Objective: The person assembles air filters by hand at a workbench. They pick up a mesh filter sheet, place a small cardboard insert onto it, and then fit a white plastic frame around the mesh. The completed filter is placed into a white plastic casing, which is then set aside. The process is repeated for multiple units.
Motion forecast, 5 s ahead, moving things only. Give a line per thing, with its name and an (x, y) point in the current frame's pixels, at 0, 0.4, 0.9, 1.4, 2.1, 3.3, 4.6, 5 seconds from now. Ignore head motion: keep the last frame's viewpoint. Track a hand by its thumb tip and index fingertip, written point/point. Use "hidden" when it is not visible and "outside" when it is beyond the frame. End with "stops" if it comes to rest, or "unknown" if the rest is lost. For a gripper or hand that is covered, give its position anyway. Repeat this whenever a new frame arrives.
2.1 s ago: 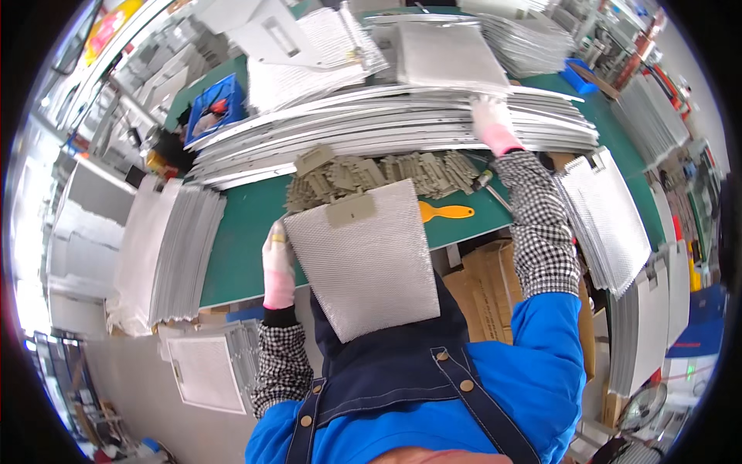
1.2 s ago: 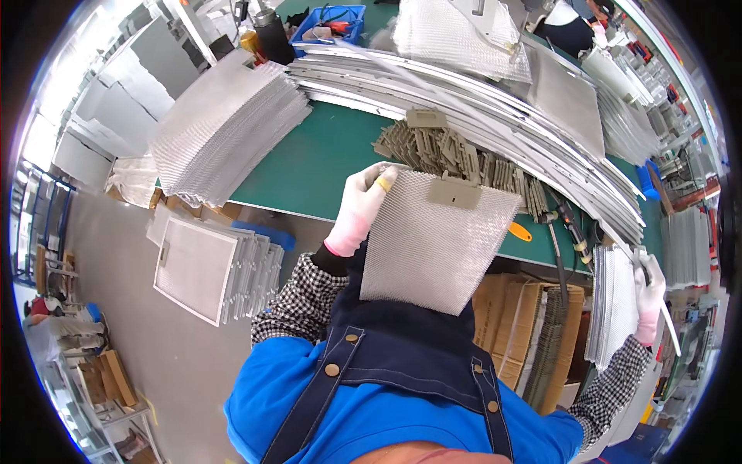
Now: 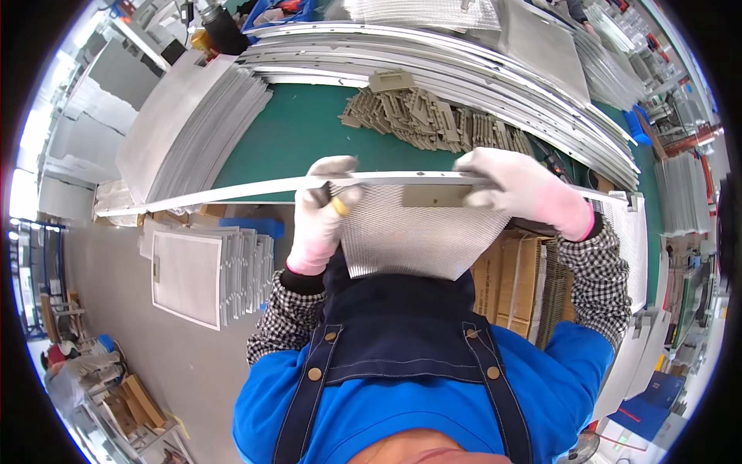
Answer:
silver mesh filter panel with olive tab: (415, 230) (417, 236) (411, 244) (401, 220) (421, 213) (472, 182) (400, 242) (377, 247)
long white metal frame strip: (359, 179) (373, 183) (376, 197) (350, 172) (366, 135) (444, 55) (300, 293) (290, 312)
left hand: (362, 193)/(348, 160) (343, 201)/(331, 173) (355, 213)/(331, 202) (344, 187)/(318, 184) (353, 151)/(348, 145) (395, 194)/(403, 186) (345, 214)/(352, 199) (358, 188)/(354, 177)
right hand: (474, 192)/(467, 170) (502, 203)/(511, 187) (490, 218)/(489, 201) (460, 204)/(461, 194) (482, 214)/(477, 201) (548, 199)/(536, 188) (433, 199)/(429, 182) (413, 191)/(410, 181)

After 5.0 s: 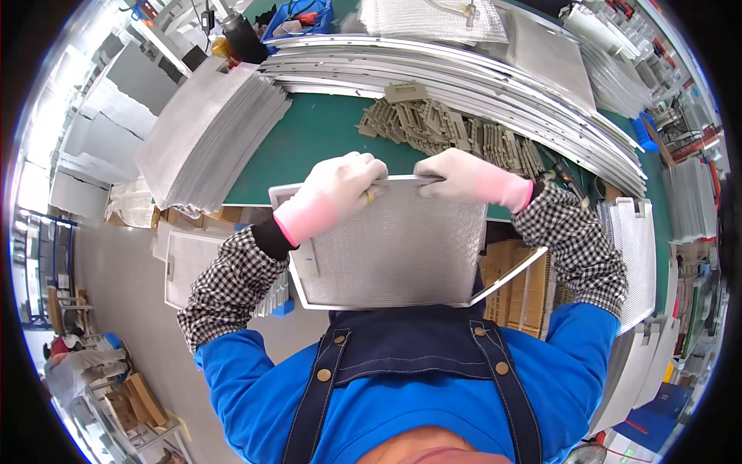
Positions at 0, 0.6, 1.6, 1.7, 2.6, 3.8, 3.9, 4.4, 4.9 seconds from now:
silver mesh filter panel with olive tab: (392, 246) (388, 250) (410, 258) (394, 253) (448, 212) (453, 220) (450, 219) (452, 231) (454, 238)
long white metal frame strip: (306, 305) (307, 305) (335, 286) (337, 307) (503, 282) (485, 286) (486, 286) (473, 284) (469, 281)
left hand: (375, 190)/(372, 179) (375, 201)/(370, 191) (449, 221)/(463, 194) (418, 203)/(413, 182) (362, 172)/(366, 176) (425, 162)/(425, 146) (420, 164)/(423, 143) (458, 177)/(422, 104) (434, 202)/(438, 171)
right hand: (426, 193)/(424, 185) (447, 193)/(450, 184) (494, 214)/(488, 182) (525, 232)/(521, 206) (540, 164)/(536, 150) (472, 168)/(466, 146) (451, 164)/(450, 147) (469, 184)/(462, 167) (490, 212)/(460, 190)

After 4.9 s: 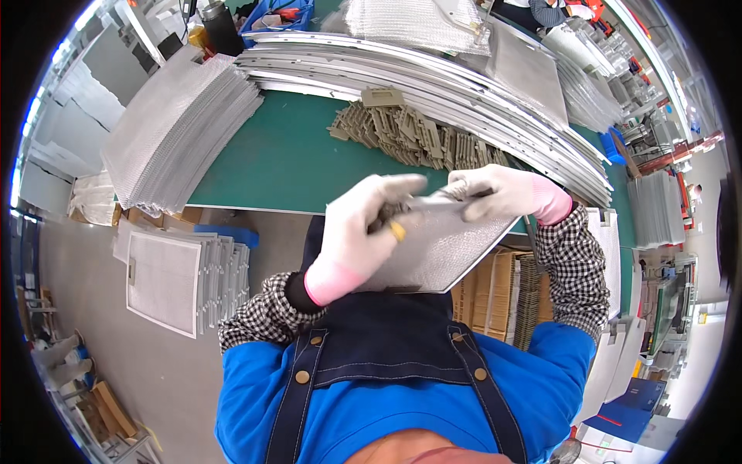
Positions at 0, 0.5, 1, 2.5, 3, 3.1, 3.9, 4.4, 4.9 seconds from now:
silver mesh filter panel with olive tab: (429, 247) (415, 237) (406, 189) (310, 122) (311, 128) (313, 130) (312, 126) (311, 127) (317, 123)
long white metal frame strip: (445, 290) (448, 294) (242, 182) (248, 156) (257, 152) (266, 147) (255, 149) stops
small mallet with black handle: hidden hidden hidden (579, 70) (484, 140) (481, 193) (478, 206) stops
orange electric screwdriver with gray screw feeder: outside outside outside outside outside outside outside (453, 3) (552, 84)
left hand: (411, 211)/(417, 180) (373, 176)/(367, 162) (432, 114)/(436, 89) (444, 131)/(423, 106) (436, 137)/(416, 122) (438, 142)/(422, 130) (444, 131)/(434, 107) (445, 136)/(449, 108) (446, 140)/(446, 126)
right hand: (465, 221)/(434, 199) (404, 196)/(388, 159) (459, 188)/(464, 125) (570, 67)/(547, 70) (466, 140)/(469, 130) (457, 186)/(460, 174) unknown

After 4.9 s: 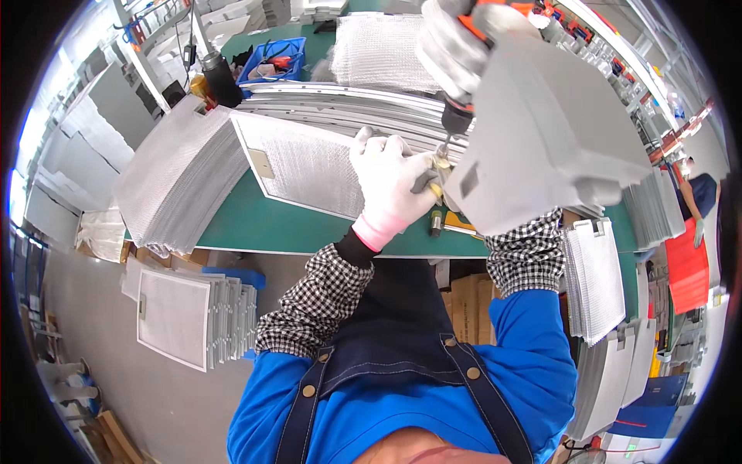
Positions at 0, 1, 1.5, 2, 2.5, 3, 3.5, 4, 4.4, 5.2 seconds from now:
silver mesh filter panel with olive tab: (321, 168) (309, 234) (404, 248) (411, 258) (414, 284) (370, 245) (138, 302) (178, 309) (183, 303) (183, 303)
long white metal frame strip: (265, 195) (271, 145) (468, 206) (470, 222) (449, 212) (432, 203) (89, 240) (141, 267) stops
orange electric screwdriver with gray screw feeder: (522, 110) (454, 122) (420, 113) (404, 119) (393, 167) (467, 46) hidden hidden hidden (401, 14)
notched fine silver mesh sheet: hidden hidden hidden hidden hidden hidden (184, 151) (184, 151) (187, 143) (162, 123)
notched thin silver mesh sheet: hidden hidden hidden hidden hidden (518, 97) (518, 97) (530, 91) (516, 101) (554, 94)
left hand: (434, 175)/(433, 163) (208, 233)/(206, 208) (383, 217)/(377, 196) (400, 227)/(402, 198) (372, 237)/(383, 225) (313, 260)/(315, 258) (122, 350)/(129, 346) (151, 346)/(156, 359) (138, 160)/(127, 146) unknown
right hand: (444, 43)/(430, 42) (518, 6)/outside outside/(471, 14) (458, 22)/(442, 38) (411, 75)/(386, 72) (535, 30)/(522, 14) (552, 114)/(560, 109) (571, 111)/(572, 115) (542, 132)/(549, 128) (580, 157)/(581, 145)

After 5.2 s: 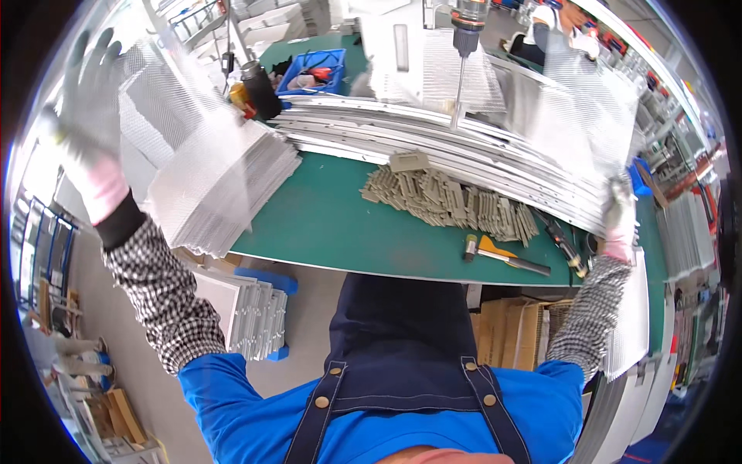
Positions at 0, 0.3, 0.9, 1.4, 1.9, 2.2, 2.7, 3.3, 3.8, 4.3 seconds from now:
notched fine silver mesh sheet: (191, 133) (400, 246) (425, 268) (423, 271) (415, 269) (419, 272) (418, 268) (418, 272) (400, 251) (394, 260)
notched thin silver mesh sheet: (591, 116) (530, 207) (425, 275) (420, 275) (417, 267) (416, 271) (409, 267) (414, 272) (419, 253) (411, 261)
notched corrugated silver mesh sheet: (458, 72) (458, 72) (458, 72) (442, 67) (429, 64) (441, 57) (402, 260) (414, 271) (428, 254) (419, 262)
notched thin silver mesh sheet: hidden hidden (549, 124) (549, 124) (549, 124) (549, 124) (549, 124) (549, 124) (564, 127) (584, 124)
left hand: (60, 95)/(96, 43) (300, 164)/(339, 145) (348, 178)/(393, 180) (357, 185)/(400, 183) (348, 186)/(388, 186) (348, 188)/(390, 187) (334, 186)/(383, 184) (343, 182)/(387, 181) (343, 173)/(386, 168) (345, 179)/(393, 175)
right hand: (616, 182)/(617, 169) (567, 231)/(569, 215) (481, 295)/(478, 277) (477, 297)/(477, 278) (481, 72)/(501, 55) (490, 76)/(495, 63) (466, 275)/(461, 255) (471, 291)/(468, 276) (587, 149)/(604, 147) (616, 144)/(625, 135)

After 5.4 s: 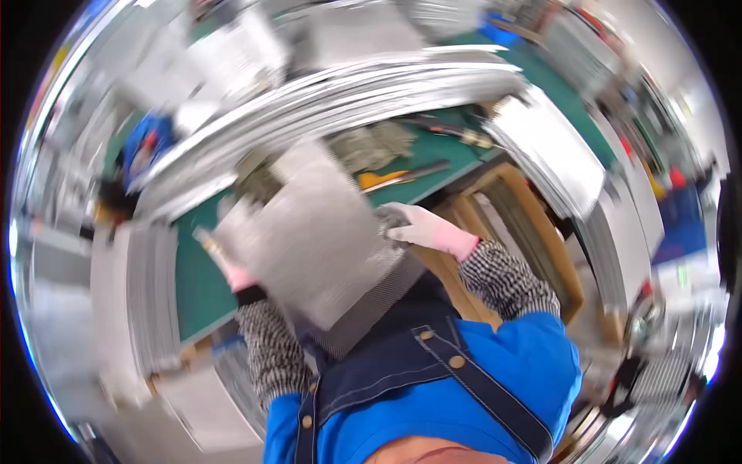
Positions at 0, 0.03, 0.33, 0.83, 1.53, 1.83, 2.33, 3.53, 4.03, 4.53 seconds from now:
notched fine silver mesh sheet: (319, 244) (313, 242) (309, 225) (313, 228) (314, 247) (317, 244) (256, 240) (333, 260) (330, 268) (330, 269)
notched thin silver mesh sheet: (319, 244) (313, 242) (309, 225) (313, 228) (314, 247) (317, 244) (256, 240) (333, 260) (330, 268) (330, 269)
notched corrugated silver mesh sheet: (319, 244) (313, 242) (309, 225) (313, 228) (314, 247) (317, 244) (256, 240) (333, 260) (330, 268) (330, 269)
notched thin silver mesh sheet: (330, 258) (324, 255) (307, 225) (311, 228) (308, 251) (310, 248) (254, 242) (332, 261) (325, 272) (323, 273)
notched coarse silver mesh sheet: (551, 148) (551, 148) (559, 155) (590, 120) (320, 257) (314, 256) (246, 255) (326, 264) (317, 276) (316, 277)
small olive rectangular insert: hidden hidden hidden hidden hidden hidden hidden (388, 115) (290, 182) (298, 210)
left hand: (197, 230)/(231, 195) (191, 234)/(226, 193) (188, 222)/(225, 176) (187, 222)/(225, 179) (192, 227)/(235, 180) (197, 226)/(234, 192) (135, 242)/(152, 201) (235, 252)/(272, 206) (232, 262)/(276, 206) (290, 227)/(254, 185)
right hand: (398, 229)/(385, 204) (401, 225)/(390, 200) (543, 162)/(561, 142) (627, 129)/(629, 115) (367, 199)/(354, 186) (369, 193)/(359, 176) (342, 231)/(334, 200) (388, 123)/(394, 111) (305, 177)/(305, 172) (307, 194)/(305, 191)

